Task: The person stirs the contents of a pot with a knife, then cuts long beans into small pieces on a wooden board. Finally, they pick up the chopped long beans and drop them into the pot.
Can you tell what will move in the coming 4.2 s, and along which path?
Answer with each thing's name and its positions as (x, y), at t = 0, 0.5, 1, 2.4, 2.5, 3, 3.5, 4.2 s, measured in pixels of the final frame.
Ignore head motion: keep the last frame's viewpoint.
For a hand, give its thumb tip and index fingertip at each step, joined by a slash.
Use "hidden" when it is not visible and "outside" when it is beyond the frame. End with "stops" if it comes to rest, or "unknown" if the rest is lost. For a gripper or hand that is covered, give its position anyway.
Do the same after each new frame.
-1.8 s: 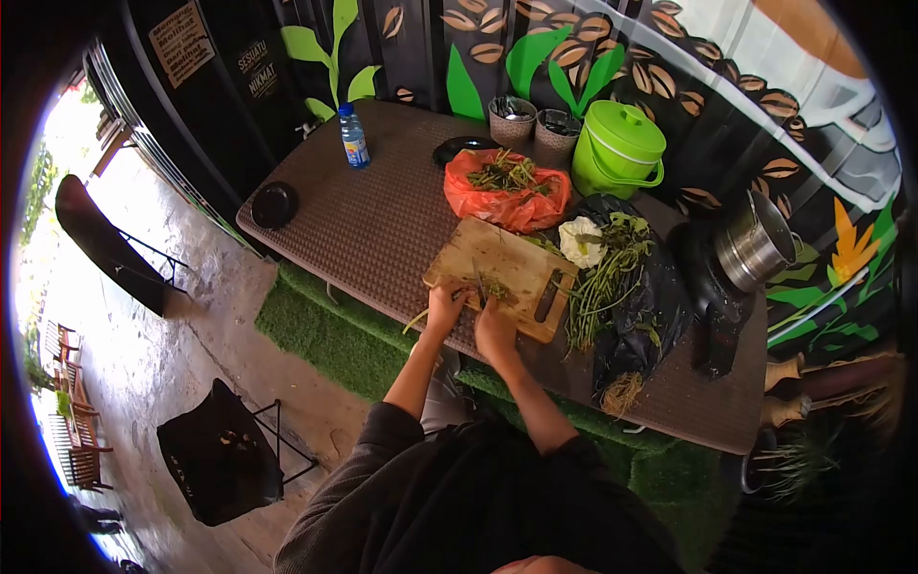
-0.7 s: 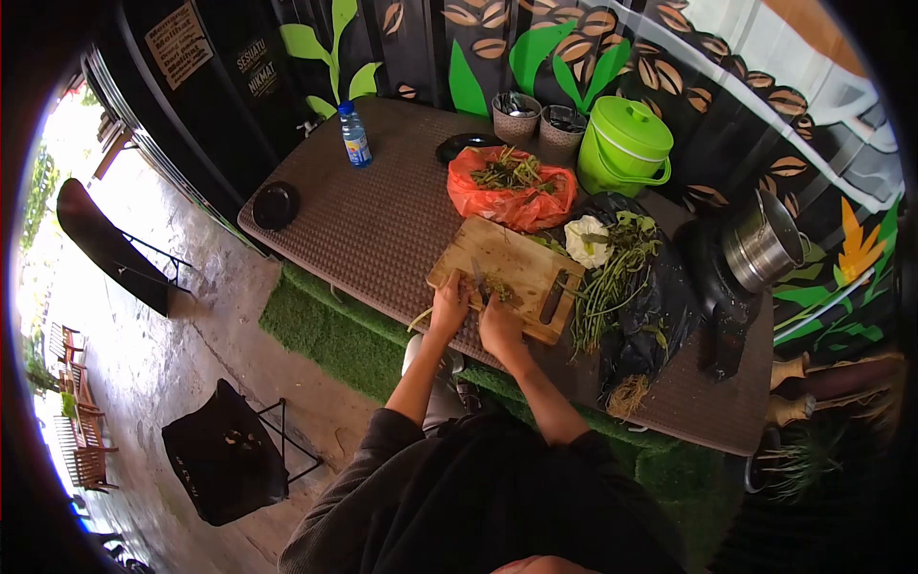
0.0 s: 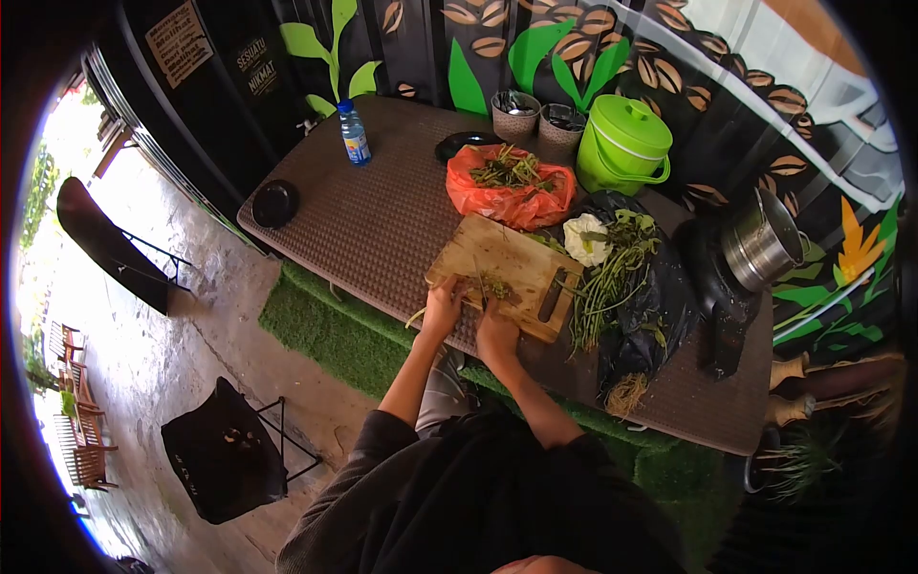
kitchen knife: (480, 288) (484, 285) (478, 287) (526, 295) (528, 295) (525, 273) (517, 262) (480, 279)
right hand: (481, 312)/(494, 291) (485, 311)/(499, 300) (477, 303)/(495, 286) (533, 320)/(542, 312) (534, 320)/(543, 312) (533, 294)/(541, 283) (529, 281)/(539, 273) (481, 291)/(494, 280)

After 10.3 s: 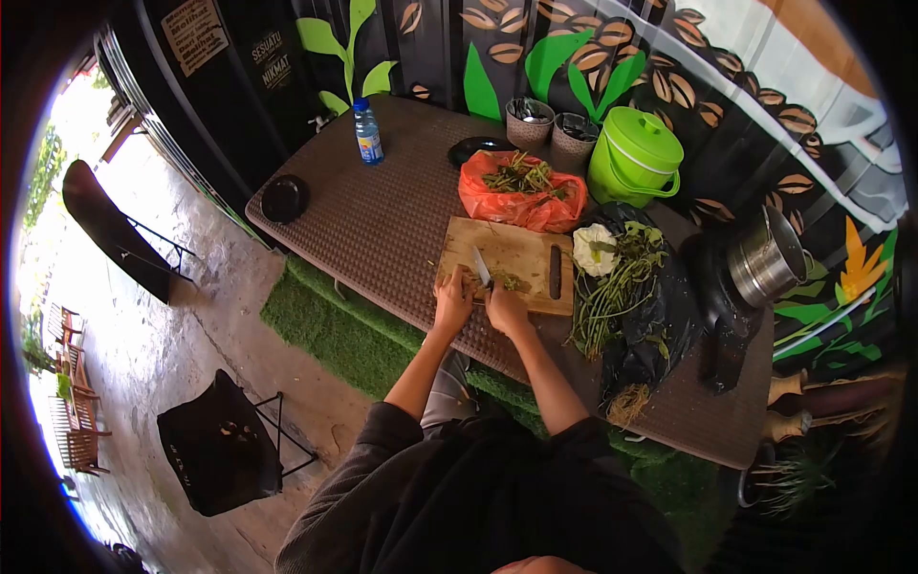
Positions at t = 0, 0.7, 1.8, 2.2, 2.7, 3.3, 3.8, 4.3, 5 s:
kitchen knife: (483, 271) (483, 277) (475, 281) (474, 276) (471, 284) (471, 282) stops
right hand: (486, 292)/(498, 281) (480, 295)/(494, 291) (473, 305)/(486, 303) (476, 293)/(489, 286) (472, 307)/(485, 301) (472, 304)/(482, 297) (467, 306)/(480, 296) (479, 299)/(488, 290) (471, 298)/(483, 290)

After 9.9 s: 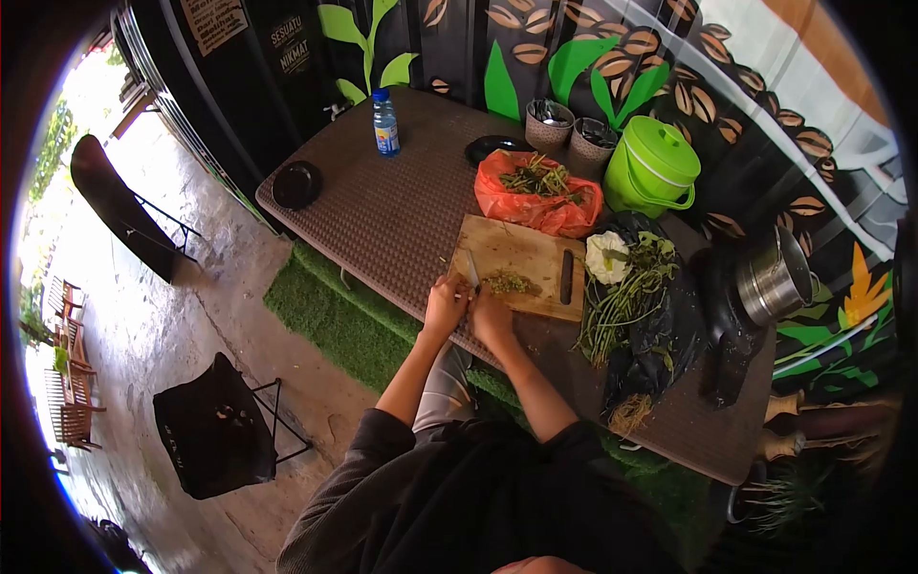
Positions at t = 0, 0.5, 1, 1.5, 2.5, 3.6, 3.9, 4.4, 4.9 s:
kitchen knife: (475, 273) (473, 282) (493, 273) (497, 285) (503, 290) (515, 302) (517, 305) (544, 294) (511, 279)
left hand: (466, 286)/(464, 280) (466, 282)/(463, 276) (476, 278)/(472, 269) (493, 265)/(470, 247) (517, 287)/(499, 247) (490, 266)/(478, 259) (482, 274)/(484, 269) (470, 284)/(472, 274) (486, 285)/(485, 262)
right hand: (471, 296)/(486, 280) (470, 306)/(487, 293) (506, 282)/(495, 301) (511, 297)/(500, 314) (511, 304)/(521, 294) (527, 325)/(539, 320) (524, 325)/(535, 321) (549, 307)/(553, 318) (513, 299)/(519, 316)

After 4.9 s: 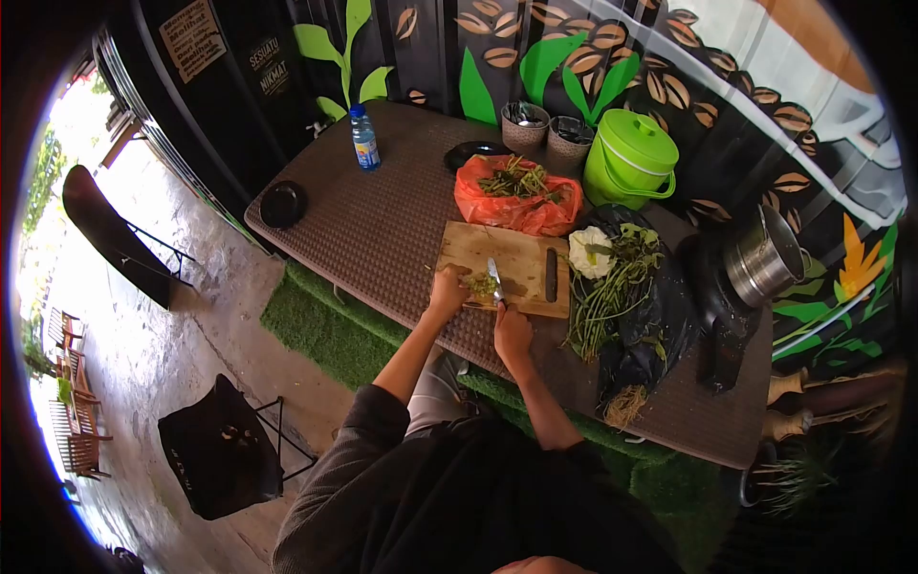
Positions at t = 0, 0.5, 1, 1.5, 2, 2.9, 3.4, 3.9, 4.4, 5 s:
kitchen knife: (495, 281) (480, 278) (502, 267) (645, 220) (814, 228) (824, 283) (802, 258) (806, 260) (805, 256) (799, 265)
chopped long bean pieces: (480, 284) (477, 283) (505, 281) (663, 230) (817, 217) hidden hidden hidden hidden hidden
left hand: (470, 289)/(468, 266) (475, 291)/(472, 273) (499, 277)/(497, 257) (639, 227)/(638, 202) (804, 222)/(805, 205) (786, 236)/(792, 239) (786, 244)/(812, 227) (789, 244)/(802, 218) (783, 242)/(804, 239) (782, 236)/(794, 223)
right hand: (498, 301)/(506, 317) (488, 297)/(493, 311) (513, 288)/(513, 305) (655, 235)/(649, 263) (816, 228)/(810, 249) (824, 293)/(827, 302) (805, 273)/(798, 288) (809, 276)/(799, 291) (809, 269)/(807, 281) (801, 278)/(795, 292)

